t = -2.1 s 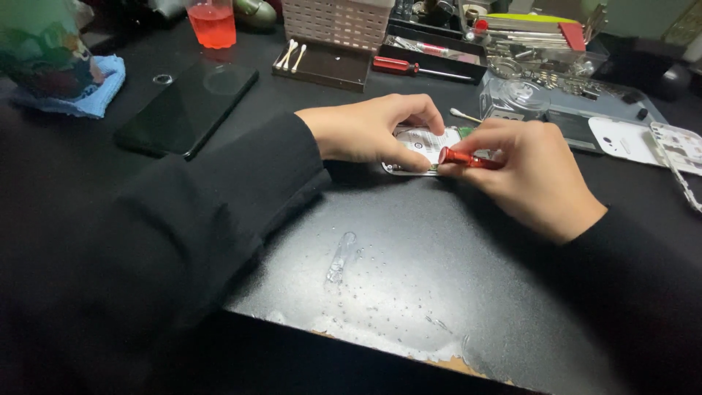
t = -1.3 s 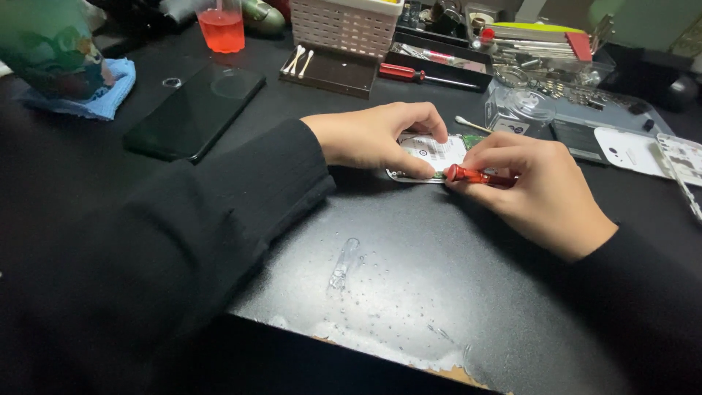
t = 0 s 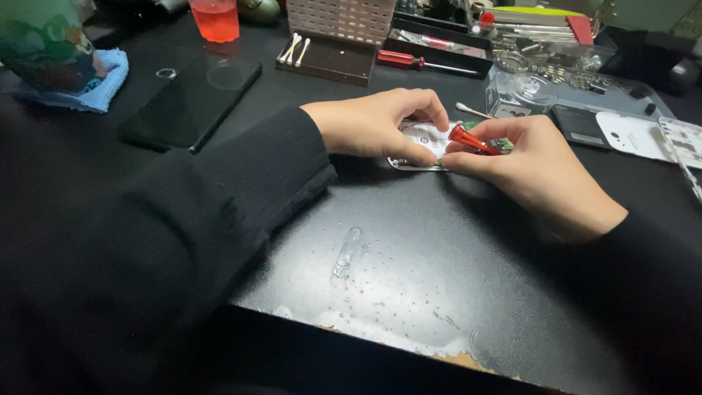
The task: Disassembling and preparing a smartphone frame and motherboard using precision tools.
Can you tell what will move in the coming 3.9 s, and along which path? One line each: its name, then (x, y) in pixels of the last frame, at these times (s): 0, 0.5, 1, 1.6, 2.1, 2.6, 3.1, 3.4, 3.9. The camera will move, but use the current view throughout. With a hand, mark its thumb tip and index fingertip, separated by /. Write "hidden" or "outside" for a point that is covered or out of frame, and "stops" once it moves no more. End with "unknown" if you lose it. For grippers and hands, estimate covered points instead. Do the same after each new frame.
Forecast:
red metal precision screwdriver: (480, 145) (535, 86) (523, 90) (506, 100) (516, 85) (526, 84) (515, 94) (502, 93) (497, 92)
opened smartphone with green motherboard: (452, 145) (455, 146) (460, 145) (460, 146) (462, 143) (466, 144) (463, 145) stops
right hand: (439, 159)/(446, 159) (535, 67)/(553, 44) (540, 68)/(608, 29) (516, 84)/(558, 43) (506, 84)/(569, 23) (516, 81)/(579, 18) (508, 87)/(564, 29) (489, 100)/(542, 26) (490, 90)/(530, 20)

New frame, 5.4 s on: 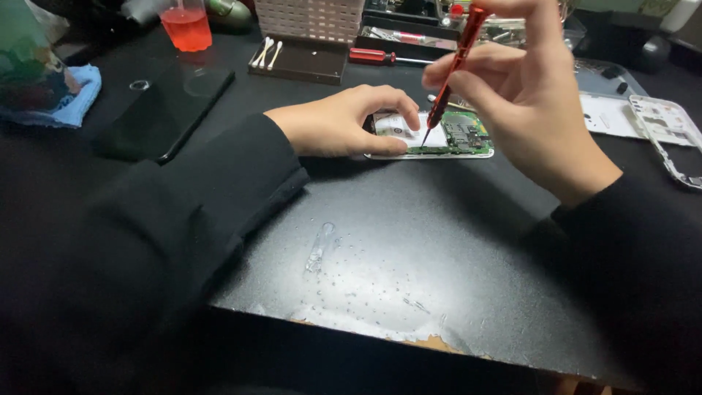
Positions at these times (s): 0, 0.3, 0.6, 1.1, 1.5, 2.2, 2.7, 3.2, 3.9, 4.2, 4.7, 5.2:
red metal precision screwdriver: (451, 78) (454, 81) (449, 81) (453, 80) (451, 80) (450, 78) (443, 79) (443, 80) (447, 80) (445, 80) (446, 79) (562, 27)
left hand: (404, 149)/(416, 134) (403, 149)/(415, 135) (404, 151)/(415, 135) (402, 151)/(415, 136) (404, 150)/(415, 134) (403, 150)/(415, 135) (402, 150)/(414, 135) (403, 150)/(415, 136) (404, 151)/(416, 135) (404, 153)/(416, 136) (407, 150)/(418, 137) (409, 151)/(415, 110)
right hand: (451, 74)/(476, 21) (428, 77)/(485, 24) (431, 76)/(484, 26) (430, 78)/(490, 24) (431, 81)/(487, 27) (453, 73)/(483, 29) (445, 78)/(468, 24) (445, 77)/(471, 26) (454, 69)/(477, 27) (443, 73)/(485, 34) (433, 73)/(474, 21) (518, 55)/(523, 59)

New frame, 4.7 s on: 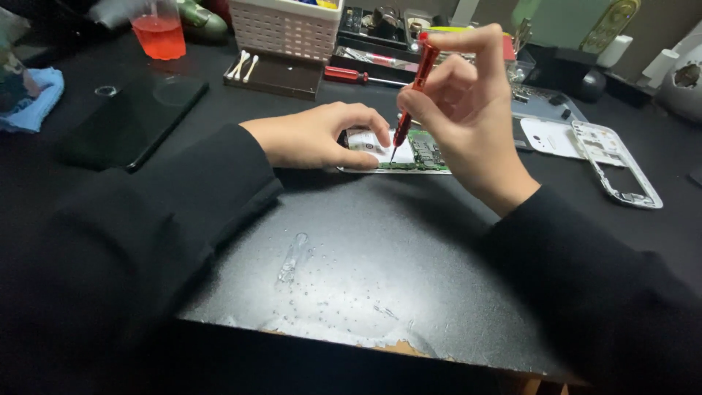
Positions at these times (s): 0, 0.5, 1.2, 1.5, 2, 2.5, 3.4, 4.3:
red metal precision screwdriver: (411, 101) (512, 59) (483, 73) (453, 99) (403, 145) (385, 140) (374, 156) (399, 124)
left hand: (376, 164)/(387, 153) (379, 165)/(384, 127) (345, 156)/(359, 133) (350, 156)/(358, 134) (353, 159)/(353, 137) (350, 159)/(357, 139) (342, 159)/(354, 139) (352, 156)/(359, 133)
right hand: (400, 94)/(435, 51) (476, 81)/(480, 86) (462, 77)/(470, 80) (410, 113)/(412, 111) (359, 166)/(362, 151) (348, 173)/(342, 139) (345, 166)/(337, 141) (373, 138)/(358, 130)

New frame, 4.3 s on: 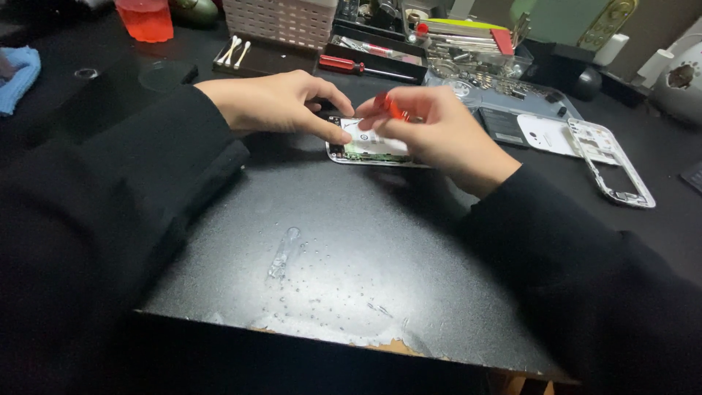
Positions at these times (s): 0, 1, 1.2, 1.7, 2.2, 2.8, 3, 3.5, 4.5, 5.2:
red metal precision screwdriver: (397, 112) (441, 95) (441, 95) (436, 102) (436, 103) (469, 75) (437, 81) (398, 101) (371, 85) (356, 89)
opened smartphone with green motherboard: (386, 144) (388, 142) (388, 141) (388, 140) (386, 141) (388, 142) (386, 141) (386, 142) (370, 143) (378, 142)
left hand: (348, 144)/(355, 121) (349, 152)/(346, 156) (347, 151)/(344, 155) (349, 155)/(346, 157) (350, 157)/(350, 152) (345, 134)/(344, 137) (340, 140)/(351, 124) (336, 152)/(357, 117) (335, 156)/(340, 127) (336, 158)/(356, 116)
right hand: (370, 126)/(355, 117) (413, 82)/(398, 86) (414, 83)/(401, 87) (412, 87)/(397, 91) (409, 92)/(396, 85) (459, 55)/(440, 34) (464, 48)/(426, 72) (413, 66)/(400, 85) (348, 79)/(388, 11) (346, 76)/(368, 34)

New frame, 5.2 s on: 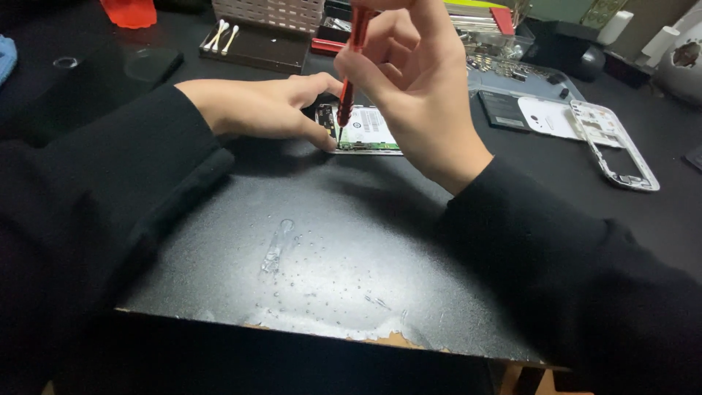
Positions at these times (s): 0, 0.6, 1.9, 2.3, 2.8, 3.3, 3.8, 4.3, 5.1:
red metal precision screwdriver: (350, 72) (355, 70) (349, 76) (364, 70) (355, 64) (349, 65) (445, 32) (558, 64) (568, 41)
left hand: (331, 147)/(352, 103) (332, 147)/(355, 103) (335, 147)/(363, 96) (333, 148)/(355, 102) (332, 144)/(368, 83) (335, 145)/(358, 79) (332, 147)/(351, 95) outside/(361, 26) (368, 56)/(350, 31)
right hand: (339, 59)/(362, 11) (334, 65)/(364, 5) (339, 70)/(352, 11) (367, 58)/(376, 3) (353, 62)/outside (333, 67)/(357, 10) (455, 8)/outside (552, 42)/(568, 12) (553, 25)/(540, 11)

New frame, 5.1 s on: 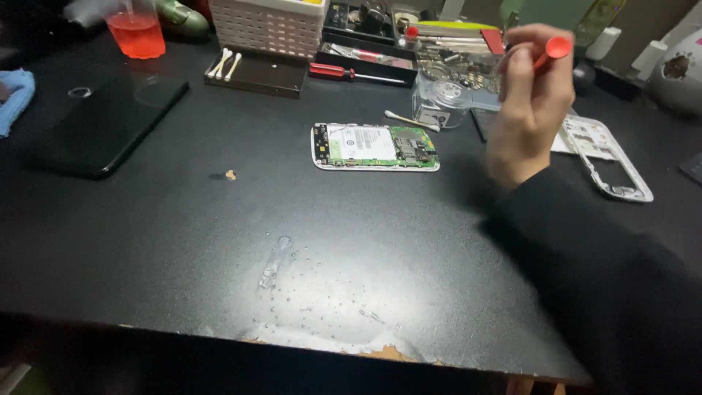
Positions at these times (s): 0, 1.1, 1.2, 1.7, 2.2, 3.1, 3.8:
red metal precision screwdriver: (537, 66) (592, 76) (596, 76) (589, 103) (566, 121) (551, 116) (508, 107)
left hand: (352, 84)/(337, 59) (401, 184)/(363, 145) (400, 188)/(364, 138) (398, 184)/(388, 107) (397, 184)/(388, 111) (389, 182)/(378, 108) (389, 182)/(378, 110)
right hand: (523, 51)/(510, 39) (586, 66)/(575, 78) (588, 63)/(578, 74) (557, 102)/(558, 103) (529, 140)/(541, 135) (529, 121)/(536, 118) (477, 99)/(482, 103)

